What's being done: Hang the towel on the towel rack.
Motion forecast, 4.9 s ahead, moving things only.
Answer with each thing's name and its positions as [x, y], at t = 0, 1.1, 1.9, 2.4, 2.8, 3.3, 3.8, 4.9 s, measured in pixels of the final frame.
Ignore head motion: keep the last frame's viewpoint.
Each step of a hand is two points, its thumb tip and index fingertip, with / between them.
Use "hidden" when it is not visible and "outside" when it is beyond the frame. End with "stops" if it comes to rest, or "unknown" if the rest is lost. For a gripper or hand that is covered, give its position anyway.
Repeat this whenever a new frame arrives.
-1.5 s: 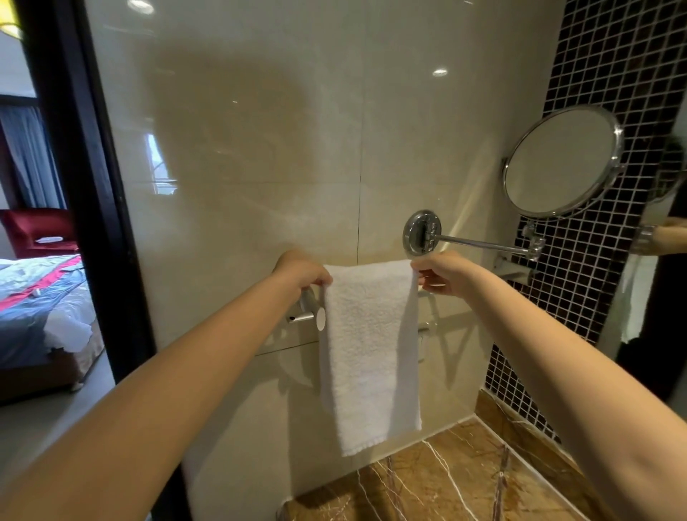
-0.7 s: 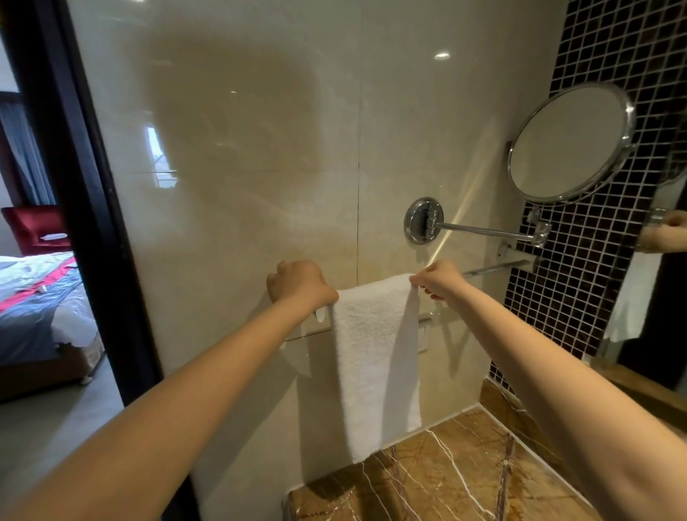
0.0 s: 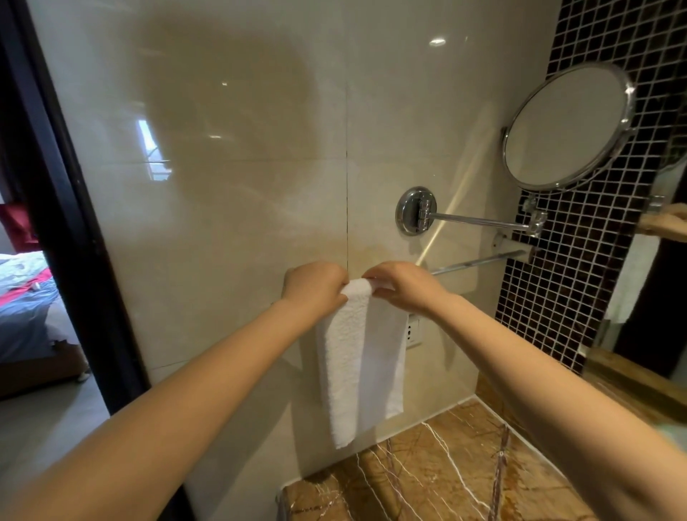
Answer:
white hand towel: [362, 360] [367, 354] [371, 360] [371, 360] [374, 364] stops
left hand: [344, 291]/[343, 285] [342, 328]/[334, 330] [338, 344]/[337, 354] [341, 358]/[336, 375] [351, 382]/[344, 396] [355, 413]/[346, 430] [356, 433]/[353, 432] [360, 447]/[357, 453]
right hand: [373, 290]/[364, 273] [392, 309]/[389, 301] [400, 336]/[396, 336] [401, 348]/[398, 345] [406, 368]/[402, 362] [405, 399]/[404, 397] [411, 408]/[408, 407] [415, 428]/[427, 432]

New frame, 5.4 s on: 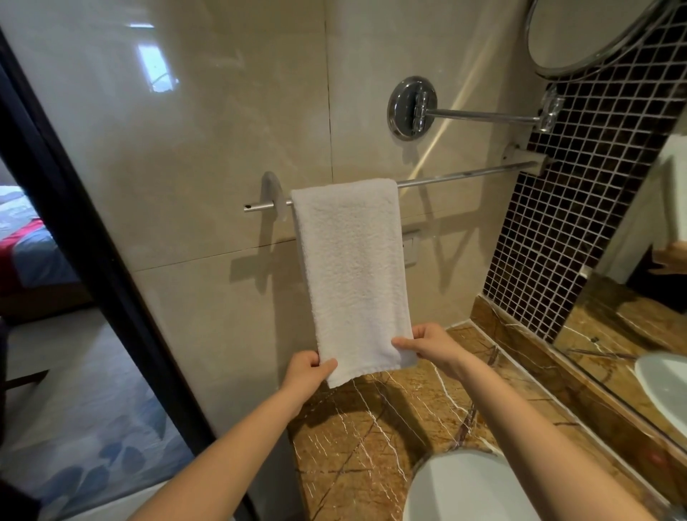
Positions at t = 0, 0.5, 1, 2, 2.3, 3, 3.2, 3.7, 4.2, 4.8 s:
white hand towel: [355, 279] [353, 279] [354, 281] [355, 281] [355, 280] [357, 282] [355, 283] [353, 282] [354, 278] [372, 271]
left hand: [334, 361]/[323, 372] [334, 372]/[330, 376] [336, 376]/[333, 369] [338, 377]/[337, 383] [339, 378]/[334, 369] [301, 218]/[303, 196] [295, 195]/[301, 178] [299, 200]/[298, 189] [303, 198]/[301, 191] [326, 194]/[324, 187]
right hand: [392, 343]/[398, 351] [387, 347]/[396, 355] [391, 358]/[393, 352] [339, 380]/[336, 383] [340, 382]/[339, 378] [337, 382]/[337, 381] [338, 381]/[338, 379] [342, 379]/[339, 380] [335, 382]/[336, 378] [355, 374]/[355, 370]

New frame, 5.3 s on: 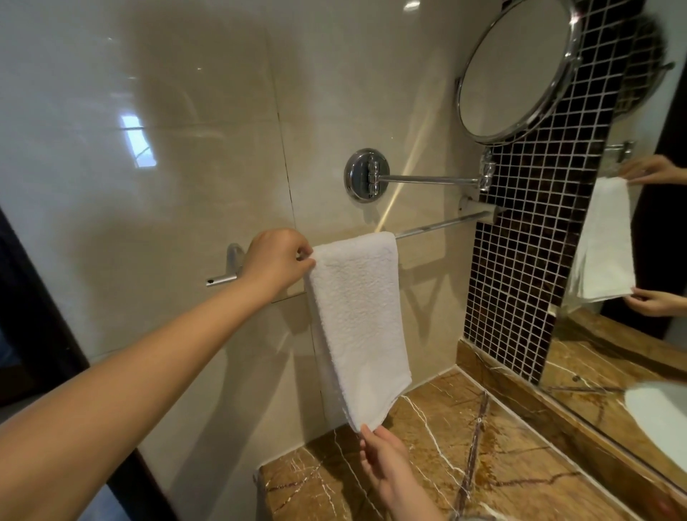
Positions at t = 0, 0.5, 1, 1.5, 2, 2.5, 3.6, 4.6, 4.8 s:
white hand towel: [361, 324] [372, 320] [382, 312] [394, 306] [404, 303] [416, 296] [446, 286] [460, 279] [461, 277]
left hand: [313, 252]/[310, 245] [325, 252]/[322, 246] [338, 248]/[336, 241] [350, 246]/[347, 238] [364, 243]/[359, 235] [379, 239]/[375, 232] [414, 231]/[411, 228] [419, 233]/[426, 226] [420, 234]/[426, 227]
right hand: [356, 435]/[356, 432] [370, 427]/[376, 423] [385, 418]/[387, 413] [397, 411]/[398, 406] [408, 406]/[410, 401] [421, 396]/[422, 394] [450, 383]/[448, 382] [468, 377]/[465, 374] [472, 379]/[468, 374]

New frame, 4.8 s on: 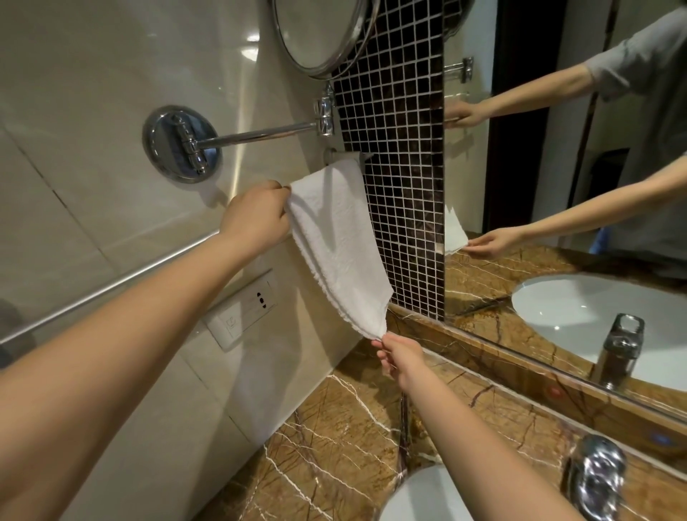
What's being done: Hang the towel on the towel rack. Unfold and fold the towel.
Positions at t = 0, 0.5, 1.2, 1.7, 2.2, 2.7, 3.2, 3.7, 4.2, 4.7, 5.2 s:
white hand towel: [340, 243] [340, 244] [350, 253] stops
left hand: [276, 206]/[284, 195] [280, 224]/[286, 189] [245, 209]/[241, 184] [191, 228]/[198, 209] [349, 226]/[342, 193] unknown
right hand: [382, 342]/[377, 339] [383, 342]/[379, 340] [347, 243]/[367, 217] [288, 213]/[313, 174] [450, 242]/[486, 175] unknown

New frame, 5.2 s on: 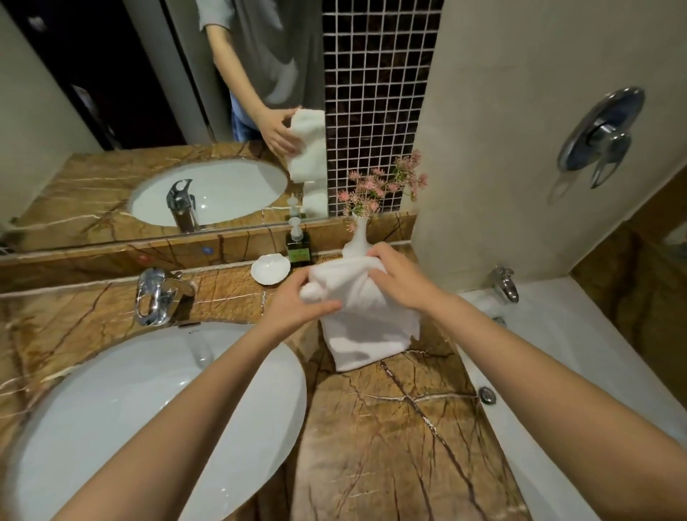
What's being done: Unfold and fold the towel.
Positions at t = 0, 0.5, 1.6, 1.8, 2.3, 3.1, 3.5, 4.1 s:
white hand towel: [352, 292] [317, 362] outside outside outside outside outside outside
left hand: [343, 302]/[326, 272] [286, 367]/[289, 337] outside outside outside outside outside outside
right hand: [367, 270]/[365, 260] [349, 302]/[339, 300] [245, 515]/[245, 513] outside/[207, 505] outside [408, 472]/[408, 453] [314, 516]/[300, 485] outside

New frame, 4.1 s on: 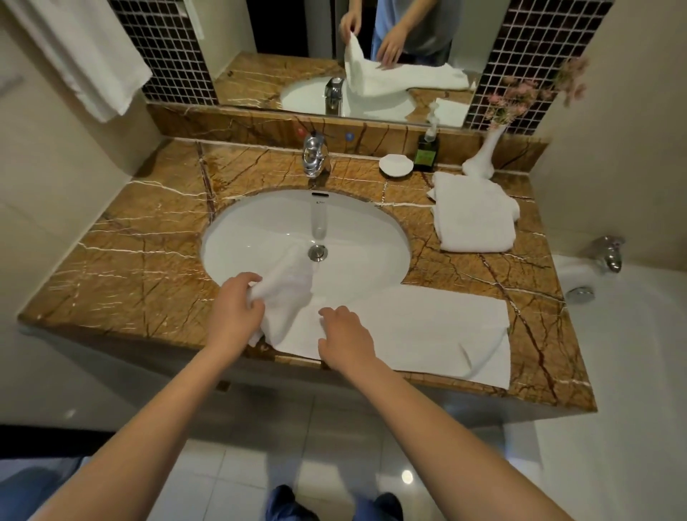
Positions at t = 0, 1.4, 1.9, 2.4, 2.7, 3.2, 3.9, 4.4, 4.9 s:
white hand towel: [370, 325] [323, 325] [314, 321] [304, 323] [301, 326] [293, 329] [296, 327] stops
left hand: [256, 297]/[259, 277] [182, 301]/[184, 292] [147, 325]/[163, 311] [122, 332]/[138, 326] [132, 333]/[134, 331] [138, 320]/[137, 315] [132, 342]/[131, 338] [151, 311]/[158, 309] [147, 308]/[156, 285]
right hand: [326, 335]/[324, 312] [271, 331]/[262, 315] [249, 342]/[246, 326] [229, 348]/[237, 343] [224, 344]/[227, 341] [207, 326]/[218, 319] [221, 340]/[222, 334] [211, 337]/[217, 331] [188, 333]/[186, 308]

